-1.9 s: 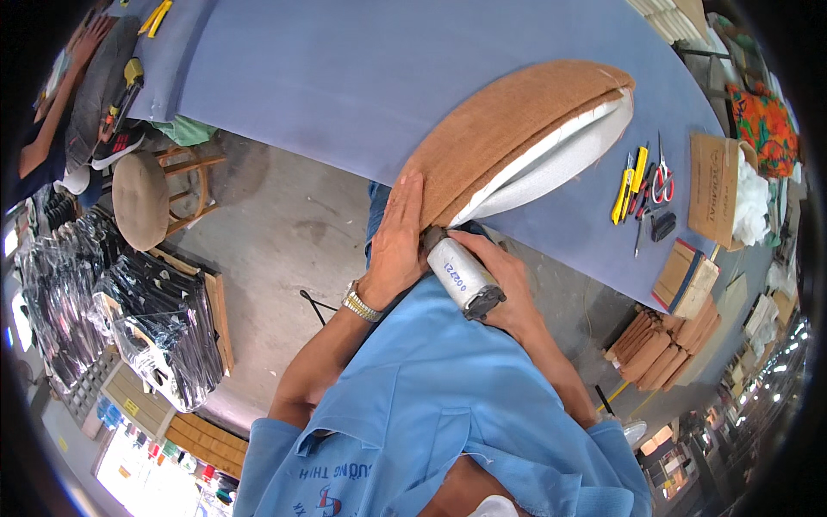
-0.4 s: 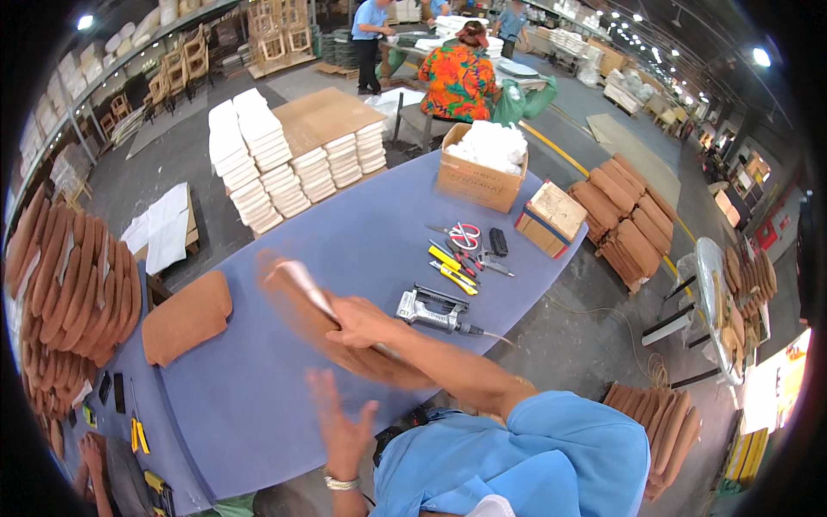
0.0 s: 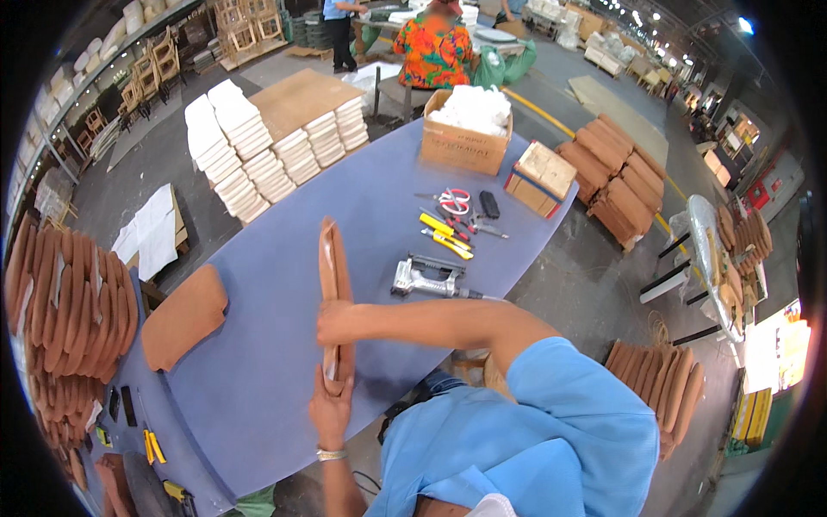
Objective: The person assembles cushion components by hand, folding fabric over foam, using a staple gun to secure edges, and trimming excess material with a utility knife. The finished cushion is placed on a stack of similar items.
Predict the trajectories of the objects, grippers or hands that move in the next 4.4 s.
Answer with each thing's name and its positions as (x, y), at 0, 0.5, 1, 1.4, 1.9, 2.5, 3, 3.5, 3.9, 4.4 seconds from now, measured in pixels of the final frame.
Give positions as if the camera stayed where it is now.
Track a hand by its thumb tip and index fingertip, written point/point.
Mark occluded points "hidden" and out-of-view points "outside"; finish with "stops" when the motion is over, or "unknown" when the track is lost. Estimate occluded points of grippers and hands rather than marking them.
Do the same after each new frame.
brown fabric-covered cushion with white lining: (336, 305) (331, 306) (330, 319) (338, 316) (329, 305) (315, 290) (317, 292) (323, 292) stops
yellow utility knife: (448, 243) (448, 243) (429, 237) (361, 243) (340, 247) (298, 238) (287, 245) (280, 249) (280, 251) (287, 254)
left hand: (353, 391)/(314, 368) (343, 343)/(306, 322) (328, 311)/(288, 310) (313, 293)/(296, 301) (279, 275)/(269, 272) (280, 262)/(273, 267) stops
right hand: (337, 338)/(328, 338) (425, 256)/(423, 248) (428, 255)/(434, 247) (360, 241)/(355, 244) (341, 250)/(333, 233) (310, 248)/(295, 233) (299, 254)/(285, 244) (298, 256)/(284, 247) (298, 257)/(284, 248) (306, 260)/(290, 252)

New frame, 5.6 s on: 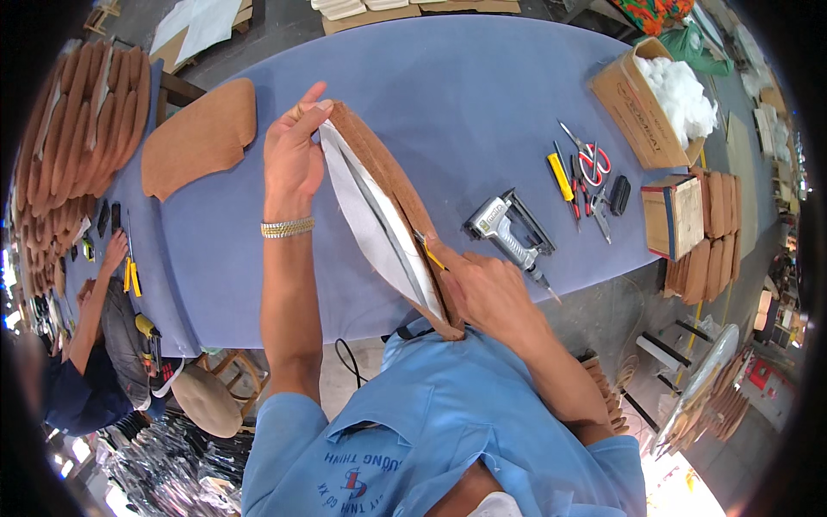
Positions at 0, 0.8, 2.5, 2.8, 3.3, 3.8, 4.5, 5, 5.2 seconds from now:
brown fabric-covered cushion with white lining: (389, 217) (396, 220) (400, 226) (405, 228) (402, 219) (403, 222) (408, 228) (415, 229) (415, 226)
yellow utility knife: (432, 253) (442, 253) (444, 255) (460, 292) (466, 300) (455, 302) (467, 329) (469, 342) (468, 346)
thin strip of brown and white fabric: hidden (380, 138) (397, 179) (403, 179) (442, 233) (449, 250) (432, 240) stops
left hand: (323, 103)/(328, 109) (398, 175)/(382, 171) (388, 167)/(387, 178) (394, 159)/(390, 172) (444, 241)/(419, 226) (440, 255)/(431, 253) (434, 245)/(429, 247) (430, 231)/(426, 233) (426, 214)/(423, 220)
right hand: (448, 278)/(432, 237) (454, 274)/(439, 234) (455, 270)/(438, 230) (474, 314)/(459, 273) (479, 320)/(469, 283) (466, 320)/(457, 286) (475, 343)/(468, 307) (477, 359)/(472, 324) (476, 364)/(471, 331)

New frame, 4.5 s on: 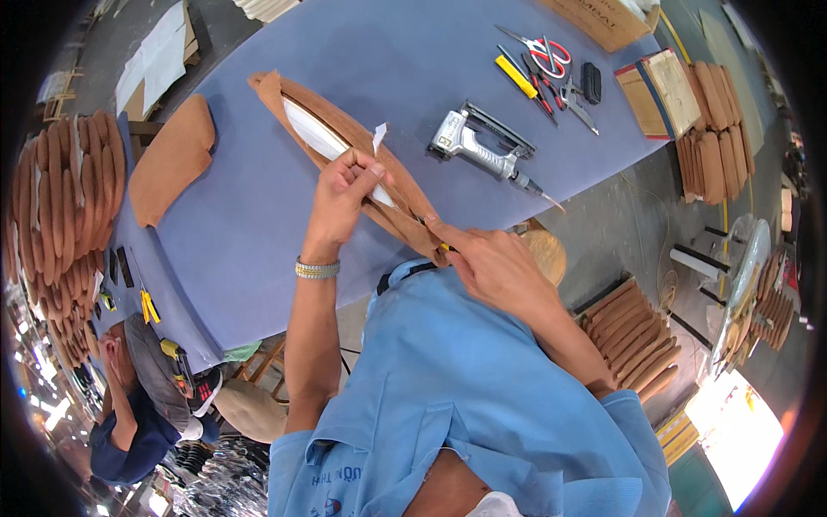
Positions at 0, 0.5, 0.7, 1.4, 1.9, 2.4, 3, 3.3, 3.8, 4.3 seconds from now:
brown fabric-covered cushion with white lining: (351, 158) (358, 156) (360, 155) (333, 191) (333, 191) (333, 191) (333, 191) (333, 191) (333, 191) (336, 184)
yellow utility knife: (441, 244) (450, 259) (450, 265) (515, 112) (519, 122) stops
thin strip of brown and white fabric: (377, 162) (380, 162) (378, 166) (319, 187) (507, 234) (505, 315) (364, 295) (318, 287) hidden hidden
left hand: (381, 165)/(377, 169) (370, 151)/(369, 157) (361, 137)/(363, 145) (315, 217)/(317, 219) (493, 274)/(492, 267) (505, 342)/(504, 339) (466, 345)/(463, 341) (339, 294)/(327, 290) (320, 264)/(310, 256) (298, 189)/(303, 185)
right hand: (456, 258)/(436, 220) (465, 279)/(448, 239) (466, 285)/(450, 248) (510, 127)/(508, 101) (473, 240)/(464, 224) (512, 310)/(498, 300) (514, 363)/(513, 351) (534, 350)/(534, 336) (452, 239)/(452, 227) (367, 221)/(369, 178)

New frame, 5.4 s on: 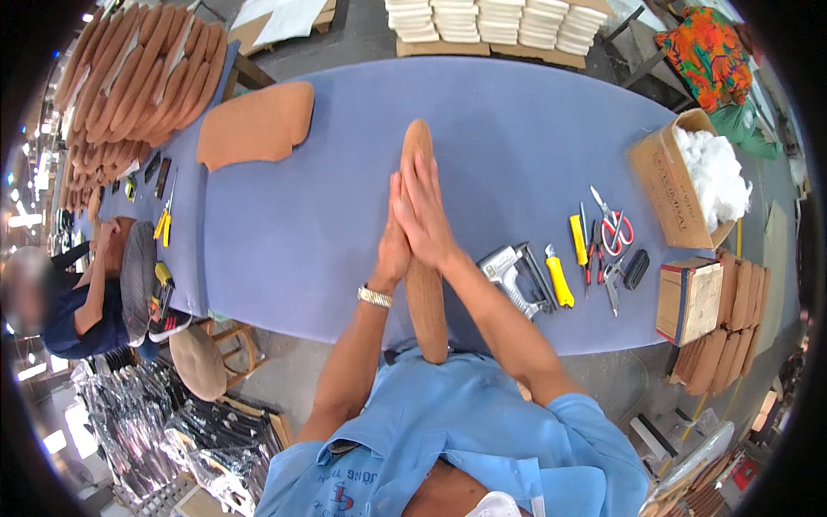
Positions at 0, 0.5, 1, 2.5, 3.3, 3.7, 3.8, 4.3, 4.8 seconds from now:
brown fabric-covered cushion with white lining: (423, 240) (422, 244) (457, 234) (446, 233) (367, 250) (385, 241) (377, 241) (340, 235) (325, 197)
left hand: (401, 203)/(404, 178) (402, 254)/(400, 220) (443, 246)/(430, 218) (422, 182)/(416, 158) (353, 304)/(331, 261) (365, 309)/(351, 261) (358, 305)/(340, 255) (288, 253)/(297, 253) (355, 267)/(364, 257)
right hand: (396, 202)/(414, 159) (436, 199)/(437, 173) (495, 228)/(462, 221) (427, 227)/(470, 187) (341, 269)/(324, 237) (342, 250)/(354, 218) (356, 213)/(368, 184) (401, 214)/(401, 213) (315, 263)/(311, 221)

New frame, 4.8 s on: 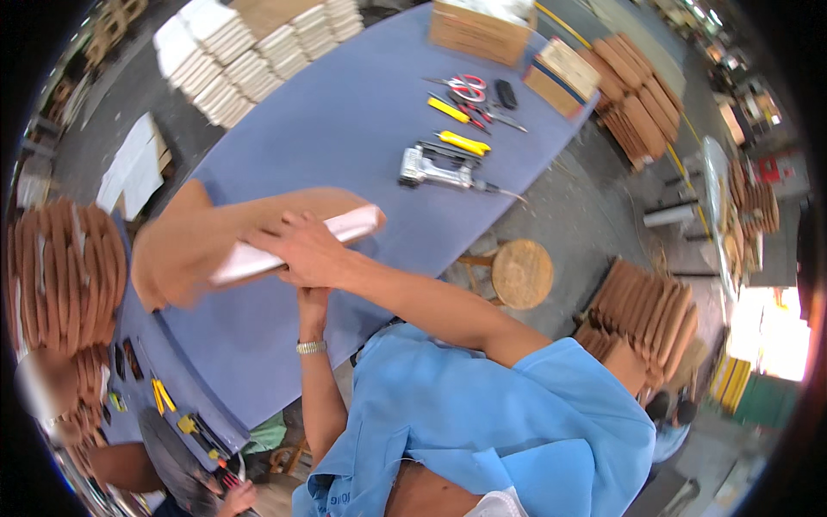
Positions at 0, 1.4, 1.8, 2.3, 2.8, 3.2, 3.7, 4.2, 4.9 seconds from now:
brown fabric-covered cushion with white lining: (258, 240) (294, 244) (298, 250) (303, 244) (363, 266) (362, 256) (406, 279) stops
round wooden stool: (522, 274) (485, 319) (487, 307) hidden hidden hidden hidden hidden hidden
left hand: (320, 270)/(323, 263) (319, 262)/(314, 238) (339, 225)/(333, 214) (351, 253)/(345, 248) (402, 236)/(389, 236) (407, 221)/(391, 225) (452, 335)/(449, 333) (490, 372)/(486, 368) (483, 387)/(478, 385)
right hand: (283, 270)/(254, 234) (476, 340)/(464, 342) (471, 228)/(473, 213) (451, 181)/(438, 168) (438, 232)/(430, 199) (419, 203)/(420, 202) (482, 259)/(477, 261) (539, 293)/(540, 297) (543, 303)/(543, 307)

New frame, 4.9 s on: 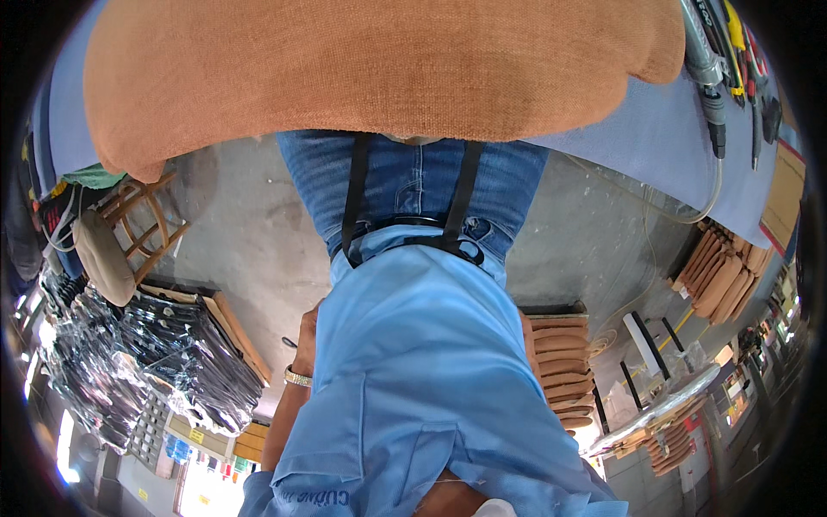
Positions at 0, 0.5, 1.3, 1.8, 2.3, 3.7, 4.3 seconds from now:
brown fabric-covered cushion with white lining: (381, 65) (381, 65) (381, 65) (381, 65) (381, 65) outside outside
left hand: (338, 316)/(337, 306) (370, 248)/(370, 233) (398, 248)/(400, 229) (341, 289)/(344, 278) (325, 283)/(325, 277) outside (431, 146)/(535, 52)
right hand: (508, 307)/(502, 312) (456, 257)/(463, 247) (483, 281)/(472, 270) (465, 238)/(462, 227) (496, 295)/(496, 294) (665, 13)/outside outside

